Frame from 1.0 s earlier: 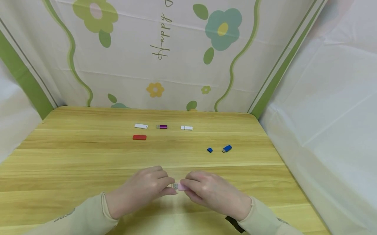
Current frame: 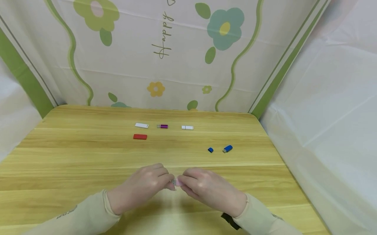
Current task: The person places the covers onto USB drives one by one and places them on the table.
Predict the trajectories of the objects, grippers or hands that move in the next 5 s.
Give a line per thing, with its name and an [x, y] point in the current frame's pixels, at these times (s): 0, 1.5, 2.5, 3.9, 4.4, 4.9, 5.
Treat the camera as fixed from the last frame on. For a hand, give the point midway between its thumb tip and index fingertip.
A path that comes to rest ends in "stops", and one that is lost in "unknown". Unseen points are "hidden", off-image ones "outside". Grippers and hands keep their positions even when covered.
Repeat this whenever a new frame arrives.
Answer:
pink USB drive: [178, 183] [173, 139] [165, 136] stops
clear USB cap: [174, 183] [168, 139] hidden hidden hidden hidden hidden
left hand: [174, 187] [167, 144] [160, 139] [159, 135] [159, 138] stops
right hand: [179, 188] [172, 142] [166, 137] [167, 137] [168, 138] [166, 140] [166, 140]

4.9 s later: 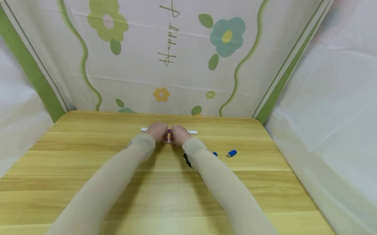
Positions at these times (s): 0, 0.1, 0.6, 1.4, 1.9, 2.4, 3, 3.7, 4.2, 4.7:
blue USB drive: [232, 153] [232, 153] [232, 153] [232, 153] [233, 152] [231, 153] [230, 156] [231, 157] [215, 162] [195, 174]
blue USB cap: [215, 154] [215, 154] [215, 154] [215, 154] [216, 153] [211, 152] [208, 153] [207, 151] [194, 160] [181, 173]
left hand: [164, 143] [164, 143] [165, 144] [194, 145] [219, 155] [211, 155] [205, 156] [206, 155] [191, 164] [176, 172]
right hand: [171, 143] [171, 143] [171, 144] [228, 141] [232, 153] [232, 156] [231, 159] [232, 163] [215, 165] [195, 176]

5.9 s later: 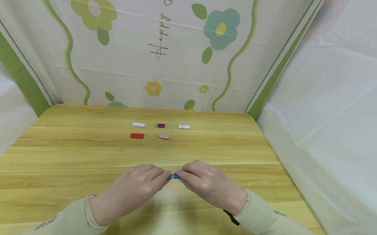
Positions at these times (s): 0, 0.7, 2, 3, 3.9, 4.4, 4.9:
blue USB drive: [177, 176] [177, 177] [177, 178] [179, 166] [192, 135] stops
blue USB cap: [169, 178] [169, 179] [171, 178] [174, 165] [187, 134] stops
left hand: [165, 178] [168, 181] [174, 186] [176, 171] [187, 139] stops
right hand: [178, 177] [178, 179] [179, 179] [179, 169] [191, 137] stops

